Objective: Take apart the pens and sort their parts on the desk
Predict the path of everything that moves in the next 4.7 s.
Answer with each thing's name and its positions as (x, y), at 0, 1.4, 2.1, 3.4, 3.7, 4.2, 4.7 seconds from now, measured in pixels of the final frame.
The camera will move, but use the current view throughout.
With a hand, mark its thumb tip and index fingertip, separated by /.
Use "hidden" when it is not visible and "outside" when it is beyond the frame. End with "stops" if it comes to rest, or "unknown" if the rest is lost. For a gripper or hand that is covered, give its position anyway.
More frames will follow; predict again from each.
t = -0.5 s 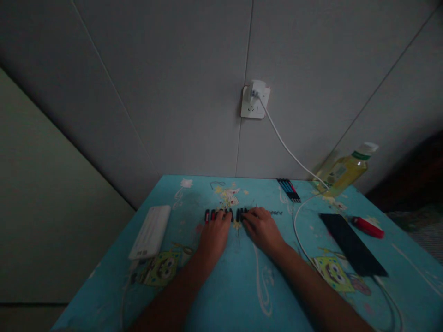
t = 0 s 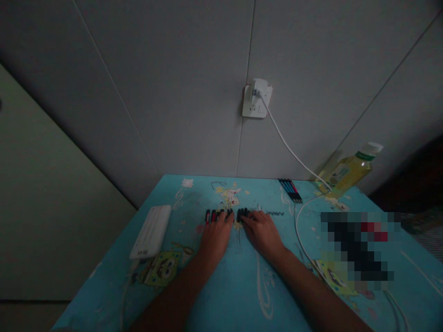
blue pen barrel with black clip: hidden hidden hidden (232, 215) (219, 209) (201, 206) hidden
left hand: (226, 224)/(234, 214) (232, 222)/(234, 219) (235, 226)/(238, 211) (230, 209)/(226, 202) (216, 200)/(214, 195) (204, 202)/(204, 202) (205, 207)/(201, 209)
right hand: (246, 224)/(241, 218) (243, 223)/(239, 219) (242, 226)/(237, 221) (240, 228)/(235, 226) (240, 226)/(235, 227) (239, 229)/(234, 227) (239, 228)/(238, 228)

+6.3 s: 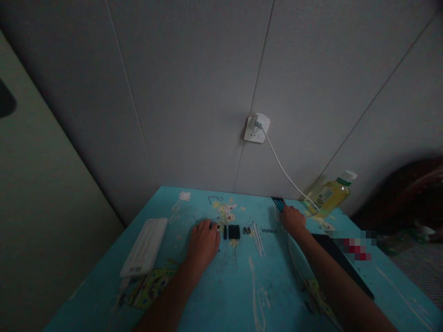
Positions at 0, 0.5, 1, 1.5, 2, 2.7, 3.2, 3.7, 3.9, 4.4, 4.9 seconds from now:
blue pen: (277, 204) (278, 204) (261, 211) (244, 227) (245, 235) (248, 247) (248, 244) (248, 243) (248, 244) (245, 242) (244, 245)
black pen grip section: hidden hidden (268, 219) (252, 233) (251, 239) (249, 248) (248, 245) stops
small pen tip cone: hidden hidden hidden hidden hidden hidden (254, 244) (254, 244) (253, 244) (280, 224) (279, 231)
left hand: (219, 231)/(219, 228) (226, 234)/(225, 230) (228, 240)/(229, 232) (231, 239)/(232, 229) (248, 255)/(255, 248) (243, 253)/(244, 249) (242, 250)/(244, 246) (241, 249)/(242, 249) (241, 249)/(241, 251) (241, 245)/(242, 243) (242, 248)/(241, 248)
right hand: (285, 212)/(285, 213) (290, 210)/(290, 212) (273, 222)/(271, 222) (260, 237)/(256, 235) (253, 240)/(252, 252) (253, 243)/(256, 260) (254, 247)/(250, 243) (255, 246)/(249, 243) (255, 245)/(249, 244) (281, 227)/(277, 225) (282, 233)/(276, 222)

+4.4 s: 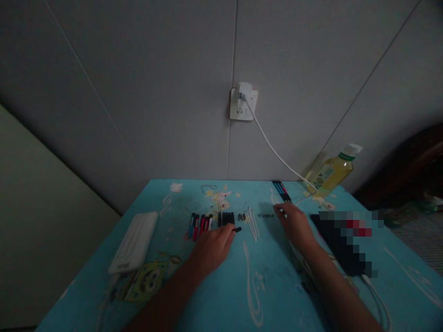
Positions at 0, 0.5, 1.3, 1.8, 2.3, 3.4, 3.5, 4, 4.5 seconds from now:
blue pen: (235, 231) (235, 233) (236, 239) (237, 237) (236, 237) (236, 236) (236, 236) (235, 231) (226, 226)
black pen grip section: (238, 230) (239, 232) (239, 238) (242, 235) (243, 237) (240, 236) (242, 236) (247, 229) (254, 220)
white ink refill: hidden hidden hidden hidden hidden hidden hidden (239, 230) (230, 222)
left hand: (233, 233)/(235, 231) (234, 236)/(234, 235) (237, 243)/(235, 241) (237, 242)/(235, 242) (236, 243)/(235, 240) (235, 243)/(234, 239) (235, 242)/(234, 238) (230, 235)/(235, 230) (225, 227)/(227, 229)
right hand: (276, 211)/(273, 209) (279, 216)/(273, 206) (243, 237)/(244, 243) (243, 239)/(242, 237) (242, 241)/(241, 235) (243, 239)/(240, 237) (243, 239)/(240, 237) (247, 234)/(243, 229) (254, 225)/(251, 219)

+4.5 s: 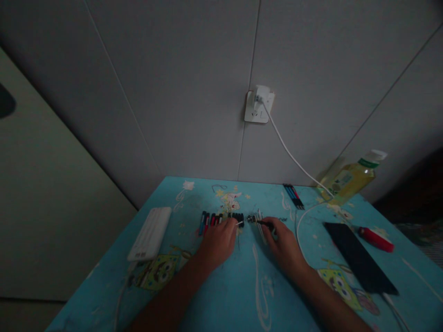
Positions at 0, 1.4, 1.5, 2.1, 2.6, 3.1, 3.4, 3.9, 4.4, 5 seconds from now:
blue pen: (236, 226) (224, 225) (222, 222) (225, 224) (230, 228) hidden hidden hidden hidden hidden
black pen grip section: (264, 223) (258, 225) (258, 223) (247, 222) stops
white ink refill: (240, 223) (227, 217) (225, 214) (227, 217) (234, 222) (238, 225) (240, 227) (244, 230) (243, 226) (243, 226)
left hand: (235, 227)/(237, 229) (233, 218)/(237, 217) (231, 217)/(234, 215) (231, 220)/(236, 215) (238, 224)/(242, 223) (247, 238)/(247, 247) (248, 239)/(247, 247) (243, 234)/(244, 242) (241, 230)/(239, 239) (241, 231)/(240, 240)
right hand: (265, 228)/(262, 222) (260, 231)/(253, 222) (259, 227)/(253, 219) (248, 228)/(243, 222) (253, 228)/(246, 219) (256, 236)/(251, 232) (257, 236)/(253, 233) (264, 226)/(261, 224) (258, 219)/(257, 221) (257, 220)/(257, 221)

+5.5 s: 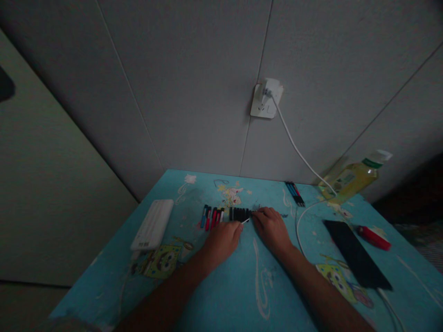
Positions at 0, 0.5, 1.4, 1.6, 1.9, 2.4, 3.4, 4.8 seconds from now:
left hand: (244, 226)/(242, 234) (243, 226)/(242, 234) (237, 222)/(237, 225) (237, 223)/(236, 228) (239, 225)/(237, 231) (241, 227)/(240, 232) stops
right hand: (256, 217)/(252, 214) (260, 217)/(256, 211) (279, 217)/(280, 221) (276, 224)/(278, 231) (271, 228)/(276, 236) (265, 227)/(262, 228) (267, 227)/(263, 227) (267, 224)/(268, 228)

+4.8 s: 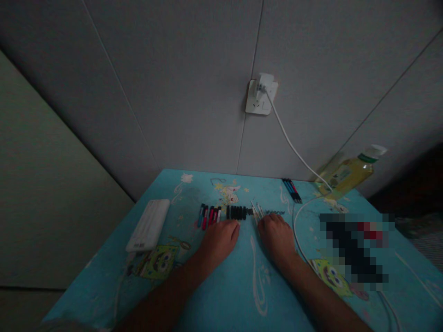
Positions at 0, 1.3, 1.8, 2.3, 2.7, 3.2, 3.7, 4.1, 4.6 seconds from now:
white ink refill: hidden hidden (238, 219) (242, 232) (248, 223) (257, 221) (257, 219) (256, 215) (256, 215)
left hand: (239, 227)/(237, 233) (240, 226)/(239, 229) (243, 220)/(247, 217) (243, 232)/(251, 223) (243, 231)/(250, 218) (252, 240)/(253, 236) (259, 242)/(257, 232) (260, 238)/(261, 226) (255, 234)/(261, 229)
right hand: (264, 221)/(265, 226) (265, 217)/(265, 221) (254, 225)/(251, 227) (247, 244)/(244, 233) (255, 243)/(245, 238) (265, 226)/(265, 231) (269, 229)/(267, 232) (272, 225)/(270, 227) (270, 226)/(266, 223)

